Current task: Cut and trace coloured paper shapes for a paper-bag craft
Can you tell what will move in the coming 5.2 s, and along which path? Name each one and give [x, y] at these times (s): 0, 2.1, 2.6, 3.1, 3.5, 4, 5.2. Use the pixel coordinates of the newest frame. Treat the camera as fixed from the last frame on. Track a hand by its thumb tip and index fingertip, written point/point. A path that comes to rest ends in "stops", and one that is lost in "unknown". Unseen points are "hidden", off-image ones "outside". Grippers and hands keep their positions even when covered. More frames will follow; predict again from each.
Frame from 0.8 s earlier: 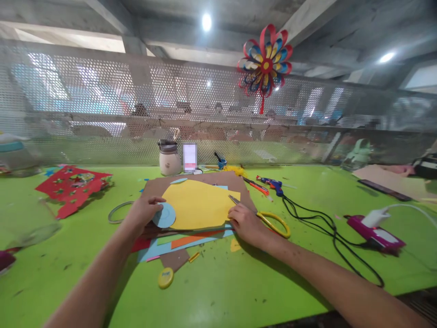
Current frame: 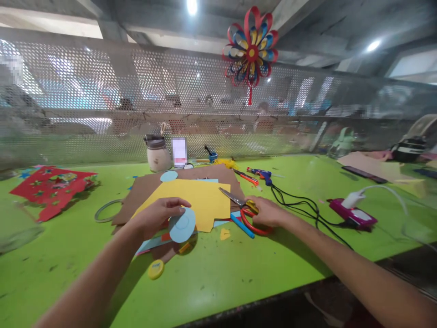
light blue paper circle with a drawn ring: [182, 225] [192, 207] [191, 209] [191, 206] [191, 205] [193, 212] [201, 210]
scissors with red and yellow handles: [246, 209] [259, 194] [243, 189] [244, 190] [244, 191] [249, 205] [255, 206]
left hand: [190, 210]/[190, 207] [190, 193]/[191, 192] [189, 197]/[190, 196] [187, 194]/[189, 193] [190, 197]/[189, 191] [193, 206]/[194, 192] [196, 201]/[199, 205]
right hand: [256, 219]/[245, 201] [257, 201]/[256, 195] [241, 191]/[242, 188] unknown

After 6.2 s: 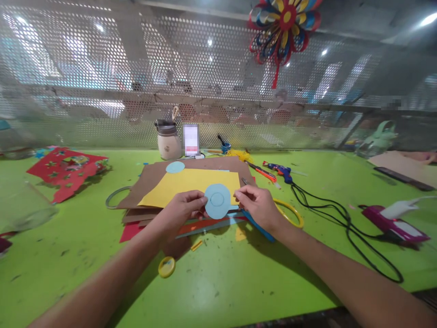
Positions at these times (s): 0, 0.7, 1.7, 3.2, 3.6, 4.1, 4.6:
light blue paper circle with a drawn ring: [217, 200] [218, 200] [218, 200] [217, 209] [217, 210] [219, 211] [222, 250]
left hand: [212, 199]/[210, 207] [211, 200]/[212, 207] [212, 201]/[210, 204] [215, 202]/[212, 207] [216, 204]/[211, 208] [215, 203]/[212, 210] [223, 239]/[225, 234]
right hand: [236, 193]/[236, 199] [233, 197]/[231, 204] [233, 200]/[232, 206] [232, 202]/[231, 208] [239, 198]/[239, 202] [232, 205]/[231, 211] [253, 209]/[253, 215]

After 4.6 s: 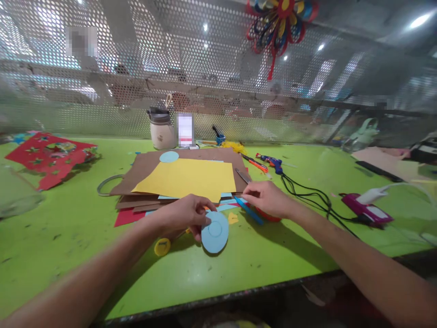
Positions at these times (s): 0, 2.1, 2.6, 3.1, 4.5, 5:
blue pen: [249, 210] [277, 187] [280, 192] [252, 227] [232, 241] [231, 242]
round yellow cap: [162, 246] [162, 246] [162, 246] hidden [124, 235] hidden
left hand: [216, 222]/[217, 217] [199, 262]/[210, 252] unknown
right hand: [244, 195]/[244, 201] [266, 184]/[261, 185] [269, 186]/[264, 184] [241, 224]/[231, 216] [222, 243]/[213, 236] [222, 241]/[213, 236]

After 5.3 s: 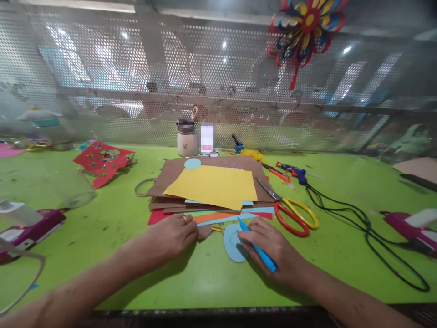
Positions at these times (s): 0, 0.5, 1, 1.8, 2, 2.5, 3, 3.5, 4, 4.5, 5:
blue pen: [258, 248] [261, 245] [263, 238] [272, 233] [280, 230] [275, 235] [258, 230] [264, 234] [268, 234] [260, 234] [265, 239]
brown cardboard strip: [203, 232] [186, 214] [190, 218] [237, 240] [241, 229] [247, 243] [196, 221] [211, 256] [212, 259] [215, 247] [211, 245]
left hand: [193, 235]/[195, 239] [179, 215]/[184, 210] [189, 197]/[185, 204] [237, 281]/[257, 258] [248, 278]/[268, 258] [230, 264]/[244, 254] [181, 228]/[193, 222] [190, 257]/[208, 251] [200, 245]/[217, 243] [202, 241]/[217, 233] [212, 242]/[211, 228]
right hand: [248, 249]/[238, 242] [250, 246]/[240, 238] [252, 238]/[243, 233] [256, 234]/[253, 236] [259, 239]/[260, 231] [258, 237]/[255, 236] [263, 239]/[242, 226] [264, 241]/[246, 230] [262, 238]/[249, 231] [251, 240]/[243, 232] [256, 242]/[246, 235]

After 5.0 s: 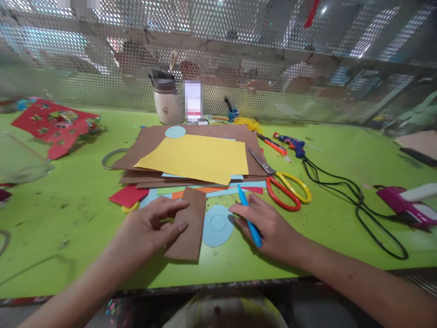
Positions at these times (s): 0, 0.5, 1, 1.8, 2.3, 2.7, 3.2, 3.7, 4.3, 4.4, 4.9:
blue pen: [249, 217] [245, 218] [247, 212] [244, 221] [237, 223] [234, 224] [231, 231] [232, 231] [249, 212] [246, 214] [242, 217]
brown cardboard strip: [187, 225] [197, 226] [197, 234] [201, 226] [201, 226] [202, 226] [202, 226] stops
left hand: [187, 223]/[189, 206] [199, 225]/[200, 210] [187, 238]/[191, 221] [192, 228]/[195, 219] [194, 232]/[198, 220] [191, 232]/[199, 220] [194, 231]/[199, 221] [194, 233]/[202, 223] [204, 244]/[211, 225] [204, 248]/[212, 219] [204, 251]/[210, 213]
right hand: [239, 220]/[229, 213] [232, 233]/[224, 215] [235, 222]/[226, 207] [232, 232]/[221, 214] [225, 240]/[214, 221] [223, 242]/[212, 222] [223, 241]/[210, 231] [223, 241]/[210, 231] [237, 222]/[227, 207] [235, 225]/[227, 211] [229, 234]/[222, 213]

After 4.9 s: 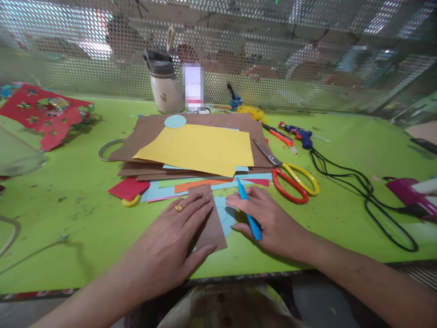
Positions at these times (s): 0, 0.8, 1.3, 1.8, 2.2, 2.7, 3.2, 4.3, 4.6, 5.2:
blue pen: [249, 210] [258, 202] [257, 193] [239, 197] [236, 198] [237, 200] [240, 205] [253, 217] stops
left hand: [209, 245]/[215, 206] [211, 247]/[217, 210] [212, 247]/[218, 211] [214, 246]/[217, 214] stops
right hand: [235, 227]/[227, 206] [246, 210]/[234, 189] [242, 193]/[244, 194] [232, 198]/[228, 199] [229, 200]/[226, 201] [230, 200]/[226, 203] [232, 205]/[230, 210] [246, 213]/[249, 225] [244, 215]/[247, 227] [244, 216]/[247, 227]

